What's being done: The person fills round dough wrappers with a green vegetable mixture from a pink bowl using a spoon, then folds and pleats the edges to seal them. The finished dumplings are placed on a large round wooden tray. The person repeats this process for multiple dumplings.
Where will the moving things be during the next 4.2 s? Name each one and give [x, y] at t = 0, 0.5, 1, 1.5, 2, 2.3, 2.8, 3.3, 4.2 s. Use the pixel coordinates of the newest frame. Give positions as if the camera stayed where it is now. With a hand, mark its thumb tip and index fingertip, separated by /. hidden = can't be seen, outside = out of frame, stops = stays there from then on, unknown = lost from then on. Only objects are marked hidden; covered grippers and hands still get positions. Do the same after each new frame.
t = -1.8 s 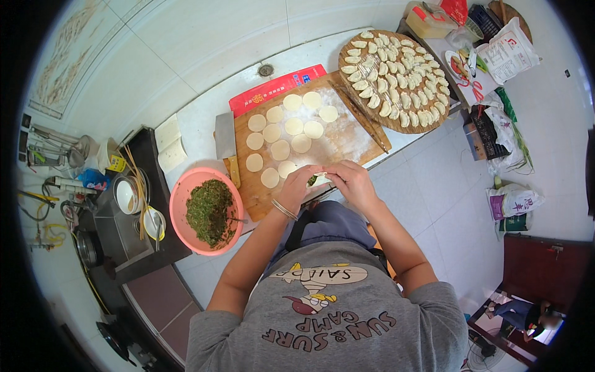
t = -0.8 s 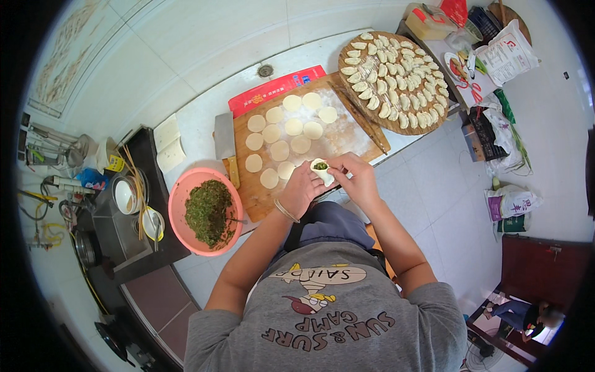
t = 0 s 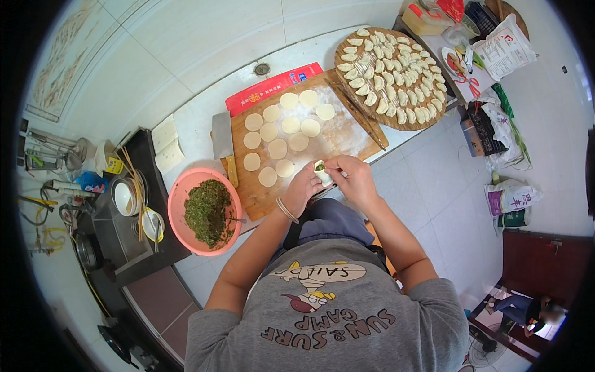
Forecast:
pleated dumpling with green filling: [322, 172] [324, 174] [325, 176] [325, 179] [325, 180] [324, 183] [318, 193] [312, 195] [301, 186]
left hand: [311, 162]/[326, 161] [314, 164]/[329, 161] [314, 165]/[329, 162] [313, 164]/[330, 165] [313, 164]/[332, 167] [310, 164]/[331, 170] [301, 169]/[329, 181] [294, 169]/[323, 180] [279, 165]/[309, 168]
right hand: [330, 171]/[329, 166] [329, 175]/[328, 170] [330, 174]/[330, 169] [330, 173]/[330, 170] [329, 175]/[329, 168] [327, 176]/[326, 172] [320, 183]/[318, 179] [315, 184]/[312, 181] [308, 179]/[310, 175]

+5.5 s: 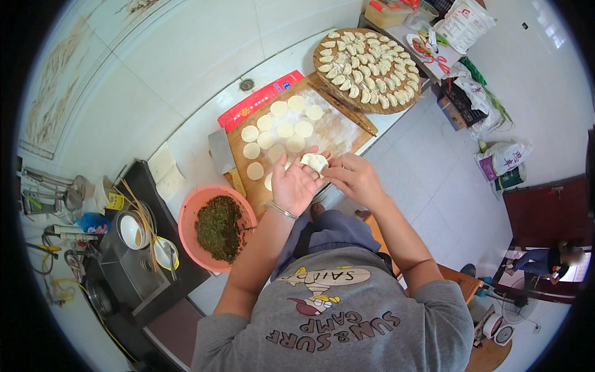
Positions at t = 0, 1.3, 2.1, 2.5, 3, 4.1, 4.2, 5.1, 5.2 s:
pleated dumpling with green filling: [315, 164] [325, 167] [332, 165] [335, 168] [337, 170] [341, 176] [342, 176] [337, 183] [337, 183]
left hand: [283, 153]/[317, 149] [299, 155]/[328, 149] [309, 152]/[336, 149] [312, 153]/[338, 152] [316, 156]/[341, 155] [329, 157]/[349, 161] [330, 157]/[349, 162] [329, 159]/[350, 175] [327, 159]/[349, 175]
right hand: [330, 180]/[329, 174] [342, 172]/[342, 166] [345, 171]/[345, 164] [351, 172]/[347, 165] [353, 172]/[351, 165] [350, 173]/[349, 168] [350, 173]/[349, 168] stops

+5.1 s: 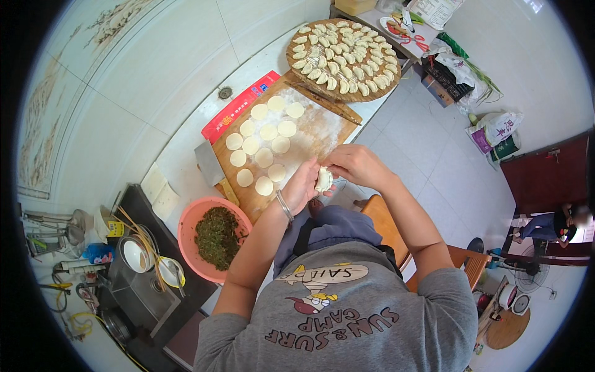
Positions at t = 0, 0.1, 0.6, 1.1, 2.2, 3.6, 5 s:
pleated dumpling with green filling: [324, 179] [323, 178] [322, 182] [317, 181] [369, 54] [333, 36] hidden
left hand: [312, 155]/[336, 169] [310, 155]/[336, 169] [310, 156]/[336, 171] [303, 157]/[327, 165] [337, 85]/[349, 92] [312, 78]/[318, 83] [282, 174]/[278, 176]
right hand: [332, 169]/[330, 165] [334, 167]/[329, 164] [329, 171]/[327, 166] [319, 176]/[321, 167] [368, 58]/[368, 50] [338, 43]/[334, 37] [305, 168]/[303, 162]

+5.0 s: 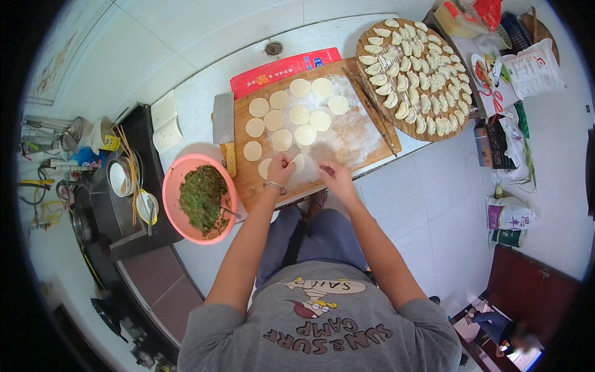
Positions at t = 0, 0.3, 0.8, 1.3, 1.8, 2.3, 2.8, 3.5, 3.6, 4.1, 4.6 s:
round dough wrapper: [296, 163] [288, 168] [263, 192] [230, 216] [214, 222] [186, 226] [181, 226] [181, 226] [180, 226] [181, 223] [193, 224]
metal spoon: [231, 212] [231, 212] [231, 212] [228, 211] [226, 209] [224, 208] [213, 219] [215, 220] [214, 220] [213, 210] [206, 217]
left hand: [294, 163]/[289, 163] [281, 168]/[279, 163] [255, 195]/[259, 183] [225, 202]/[239, 197] [208, 211]/[222, 205] [178, 219]/[187, 212] [172, 221]/[179, 214] [174, 221]/[181, 214] [172, 220]/[179, 213] [173, 217]/[181, 209] [182, 210]/[199, 205]
right hand: [319, 172]/[320, 164] [309, 162]/[310, 156] [303, 156]/[305, 153] [243, 211]/[246, 209] [236, 218]/[240, 214] [232, 207]/[234, 204] [222, 219]/[222, 217] [224, 220]/[224, 216] [223, 219]/[224, 213] [225, 214]/[224, 211] [225, 221]/[222, 218]

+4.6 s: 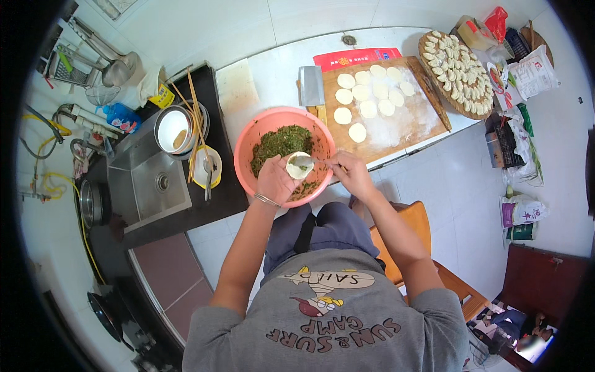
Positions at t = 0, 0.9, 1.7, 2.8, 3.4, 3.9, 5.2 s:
round dough wrapper: [299, 166] [270, 166] [264, 172] [262, 173] [281, 165] [289, 165] [294, 162]
metal spoon: [311, 162] [306, 160] [285, 187] [295, 181] [294, 156] [304, 163] [308, 157]
left hand: [279, 155]/[299, 151] [251, 159]/[267, 154] [244, 165]/[259, 159] [243, 166]/[256, 159] [258, 155]/[279, 151] [269, 151]/[292, 151] [274, 146]/[298, 146]
right hand: [333, 165]/[330, 162] [324, 167]/[323, 164] [292, 187]/[293, 186] [306, 183]/[308, 179] [316, 161]/[314, 160] [325, 167]/[320, 165] [332, 166]/[330, 164]

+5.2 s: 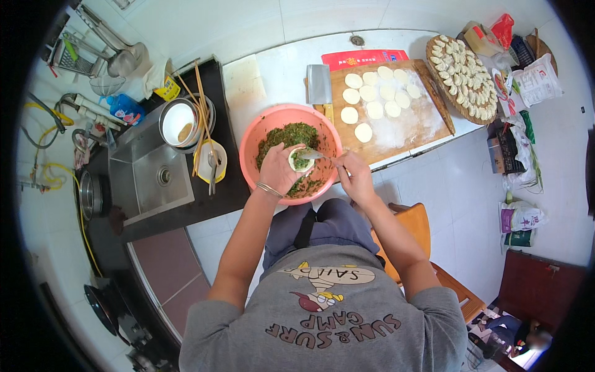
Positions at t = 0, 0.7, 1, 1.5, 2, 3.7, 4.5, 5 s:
round dough wrapper: [301, 160] [306, 162] [308, 163] [309, 165] [302, 163] [422, 127] [437, 121] [439, 122]
metal spoon: [315, 155] [319, 157] [318, 158] [318, 168] [334, 163] stops
left hand: [282, 143]/[305, 145] [288, 147]/[310, 148] [289, 148]/[311, 149] [290, 147]/[313, 150] [281, 148]/[306, 148] [414, 119]/[419, 119] [434, 114]/[436, 114] [435, 109]/[439, 113]
right hand: [339, 165]/[337, 163] [341, 170]/[339, 168] [341, 171]/[340, 169] [342, 170]/[340, 169] [344, 164]/[342, 159] [432, 139]/[434, 133] [449, 125]/[451, 121] [451, 120]/[453, 117]

